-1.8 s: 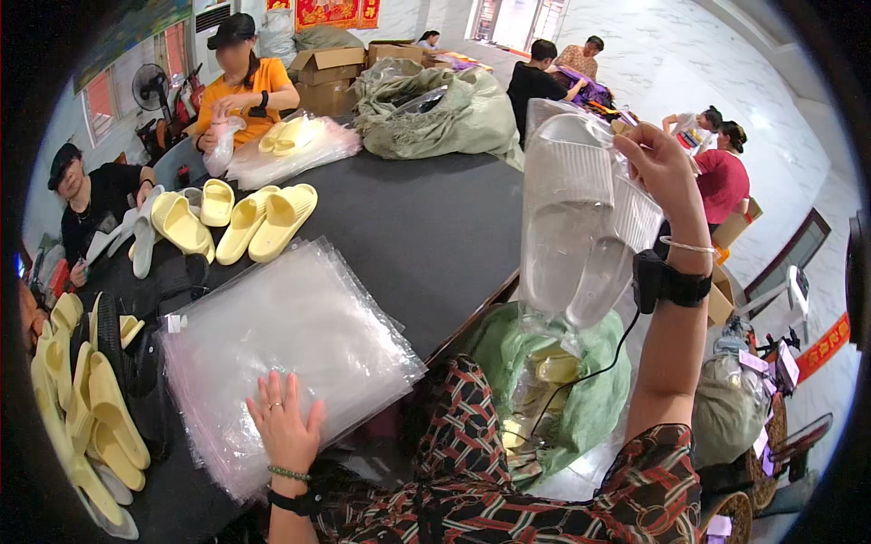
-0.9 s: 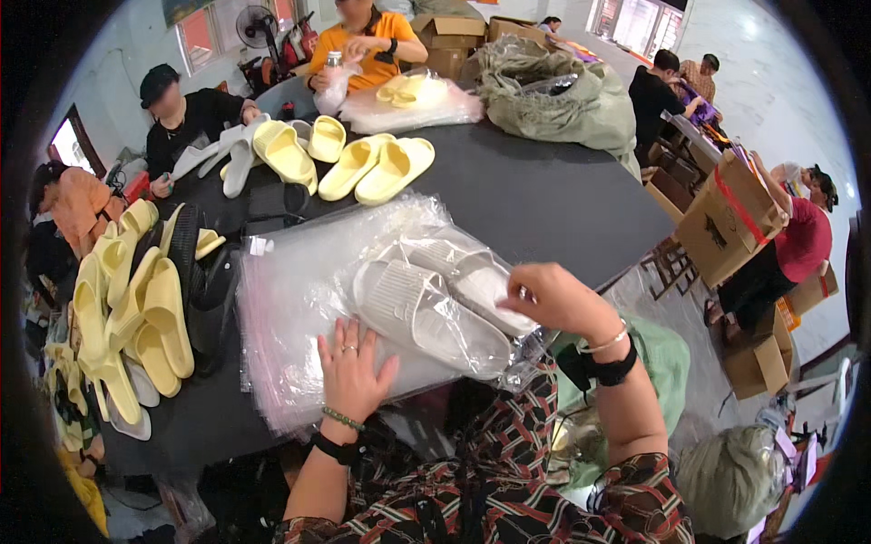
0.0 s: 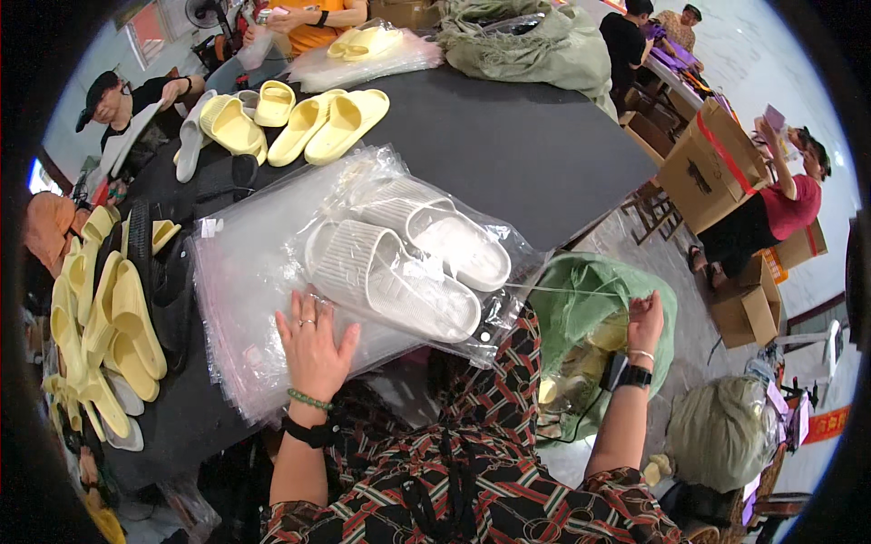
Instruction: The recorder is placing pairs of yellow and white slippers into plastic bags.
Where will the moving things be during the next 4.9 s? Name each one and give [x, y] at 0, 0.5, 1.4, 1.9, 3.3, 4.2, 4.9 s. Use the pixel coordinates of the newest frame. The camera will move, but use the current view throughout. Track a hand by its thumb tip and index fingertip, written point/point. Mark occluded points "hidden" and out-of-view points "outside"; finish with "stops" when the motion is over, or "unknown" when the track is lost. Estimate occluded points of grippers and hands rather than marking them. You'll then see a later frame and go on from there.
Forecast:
pair of white slippers: [406, 264] [406, 264] [405, 264] [353, 180] [307, 258] [311, 272] [319, 270]
clear plastic bag: [415, 268] [415, 268] [406, 268] [352, 180] [304, 260] [312, 275] [320, 270]
left hand: [353, 327]/[325, 305] [357, 329]/[327, 305] [362, 326]/[332, 297] [363, 323]/[336, 290] [364, 328]/[342, 310] [200, 250]/[224, 273] [228, 218]/[239, 226]
right hand: [657, 293]/[648, 299] [659, 339]/[661, 340] [424, 213]/[426, 203] [381, 96]/[395, 110] [393, 265]/[367, 204] [405, 268]/[418, 192] [407, 232]/[414, 173]

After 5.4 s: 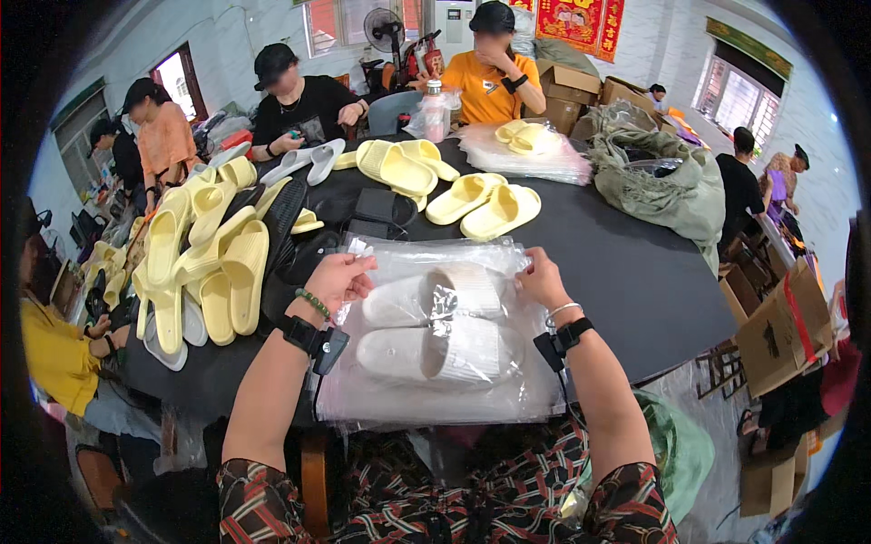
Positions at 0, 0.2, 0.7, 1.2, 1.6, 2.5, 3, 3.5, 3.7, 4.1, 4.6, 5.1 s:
pair of white slippers: [440, 326] [450, 324] [449, 327] [449, 327] [458, 327] [381, 327] [332, 313] [331, 271] [435, 300] [451, 331] [396, 331] [388, 329]
left hand: [371, 260]/[373, 268] [366, 240]/[378, 252] [364, 346]/[380, 346] [390, 351]/[413, 308] [438, 341]/[454, 302] [370, 327]/[381, 307] [300, 314]/[308, 306] [292, 279]/[298, 258] [432, 300]/[428, 289] [454, 313]/[445, 305] [385, 330]/[378, 319] [400, 334]/[380, 309]
right hand: [517, 276]/[527, 254] [521, 274]/[539, 240] [536, 385]/[523, 295] [533, 388]/[523, 300] [532, 388]/[523, 301] [519, 376]/[521, 284] [511, 398]/[512, 318] [508, 400]/[518, 314] [494, 403]/[520, 327] stops

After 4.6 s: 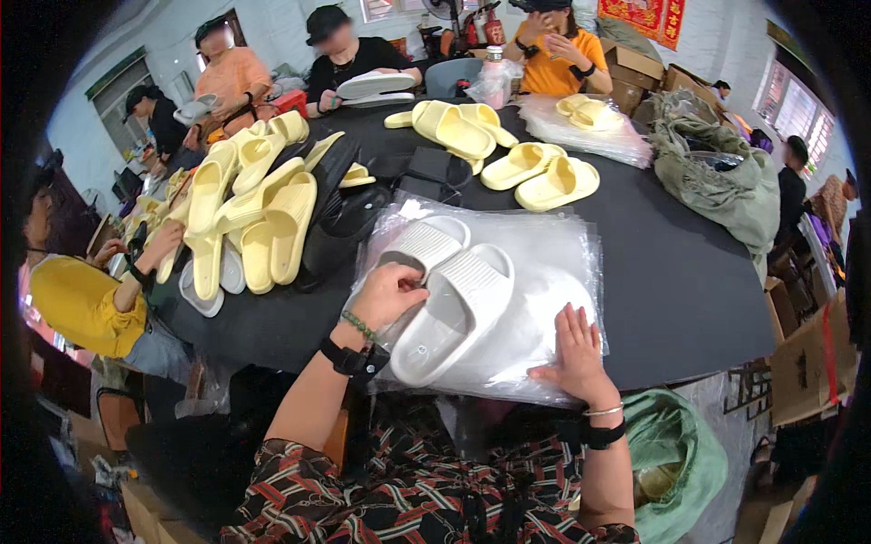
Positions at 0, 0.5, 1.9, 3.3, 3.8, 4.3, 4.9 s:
pair of white slippers: [438, 292] [435, 290] [210, 185] stops
pair of yellow slippers: hidden hidden hidden [560, 487] [569, 492] [567, 500] [556, 509]
clear plastic bag with small label: hidden hidden hidden [560, 489] [569, 492] [567, 500] [556, 509]
left hand: [427, 291]/[421, 279] [442, 296]/[424, 269] [497, 340]/[490, 296] [441, 327]/[452, 292] [446, 325]/[449, 290] [434, 322]/[435, 286] [439, 328]/[441, 293]
right hand: [529, 377]/[565, 312] [532, 375]/[567, 310] [533, 373]/[569, 311] [550, 486]/[543, 491] [559, 462]/[557, 463] [562, 476]/[566, 476] [566, 506]/[566, 506]

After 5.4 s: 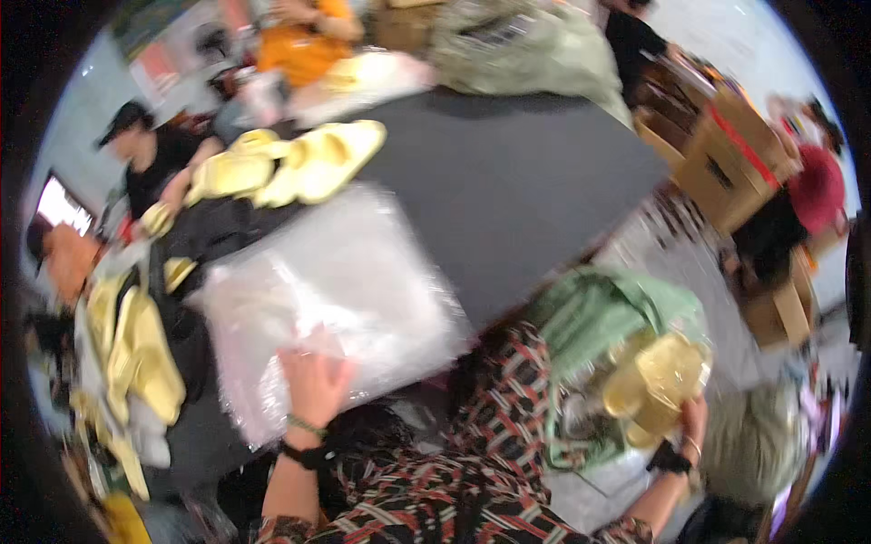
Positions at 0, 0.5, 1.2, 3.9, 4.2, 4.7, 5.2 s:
pair of yellow slippers: [656, 385] [664, 264] [227, 320] [288, 322] [284, 327] [317, 307] [333, 298]
clear plastic bag with small label: [653, 385] [671, 236] [217, 316] [295, 324] [289, 329] [310, 315] [318, 309]
left hand: [348, 367]/[326, 334] [362, 356]/[359, 315] [336, 316]/[336, 291] [362, 392]/[348, 365] [369, 401]/[351, 358] [373, 388]/[365, 344] [377, 377]/[390, 339]
right hand: [683, 399]/[679, 397] [728, 268]/[721, 253] [303, 183]/[260, 170] [395, 292]/[395, 299] [394, 303]/[391, 274] [435, 296]/[432, 276] [378, 198]/[396, 201]

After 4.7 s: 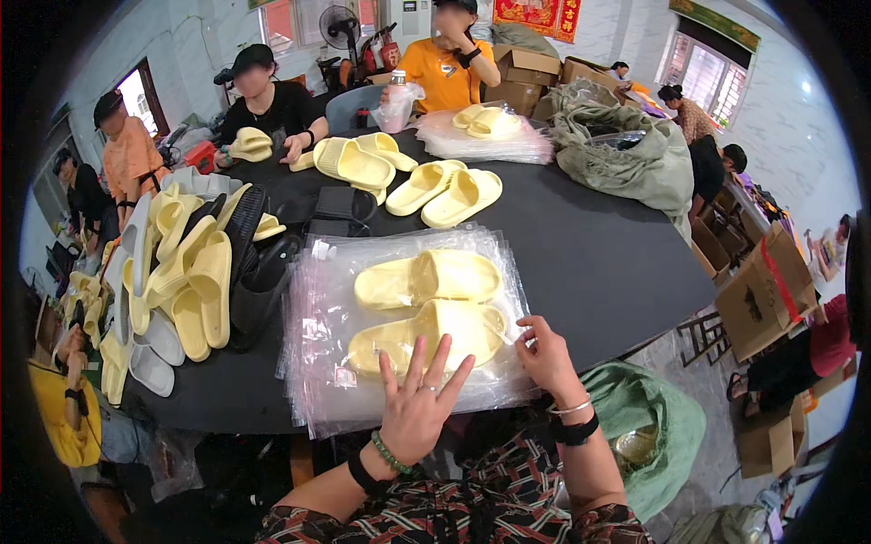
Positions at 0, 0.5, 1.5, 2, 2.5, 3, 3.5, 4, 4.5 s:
clear plastic bag with small label: [425, 320] [416, 318] [409, 303] [409, 306] [410, 305] [413, 306] [414, 304] [418, 302] [411, 303]
left hand: [448, 402]/[468, 360] [452, 393]/[480, 364] [355, 297]/[324, 265] [346, 305]/[356, 311] [348, 336]/[355, 309] [323, 314]/[336, 310] [333, 312]/[350, 298] [366, 306]/[389, 263] [363, 318]/[388, 282]
right hand: [522, 342]/[524, 325] [493, 245]/[505, 253] [489, 314]/[508, 267] [485, 320]/[505, 284] [483, 320]/[503, 285] unknown

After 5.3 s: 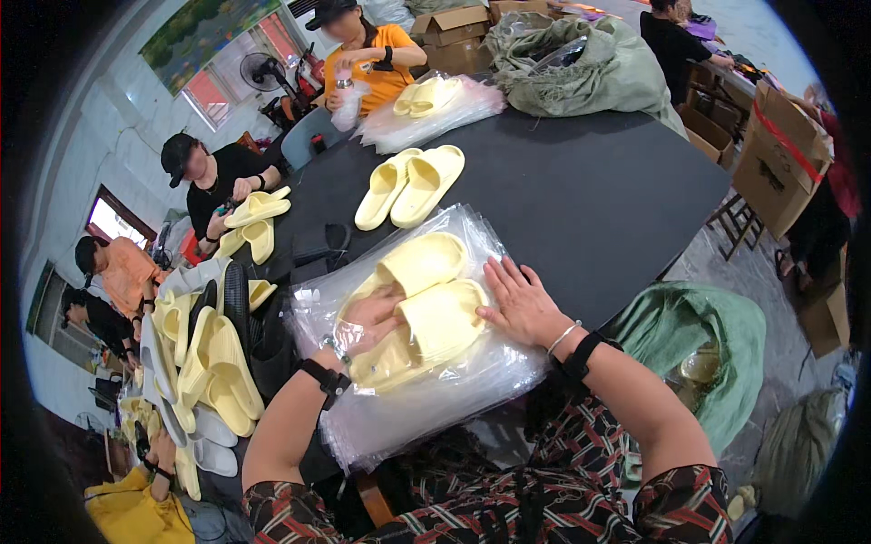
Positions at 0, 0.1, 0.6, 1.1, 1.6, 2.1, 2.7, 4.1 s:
pair of yellow slippers: [415, 310] [405, 318] [336, 362] [370, 376] [319, 396] [206, 396] [417, 310] [379, 374]
clear plastic bag with small label: [419, 316] [417, 318] [413, 327] [409, 337] stops
left hand: [402, 323]/[408, 300] [387, 331]/[394, 309] [302, 385]/[306, 373] [343, 376]/[341, 342] [309, 402]/[308, 395] [218, 424]/[209, 419] [419, 309]/[417, 306] [368, 370]/[370, 365]

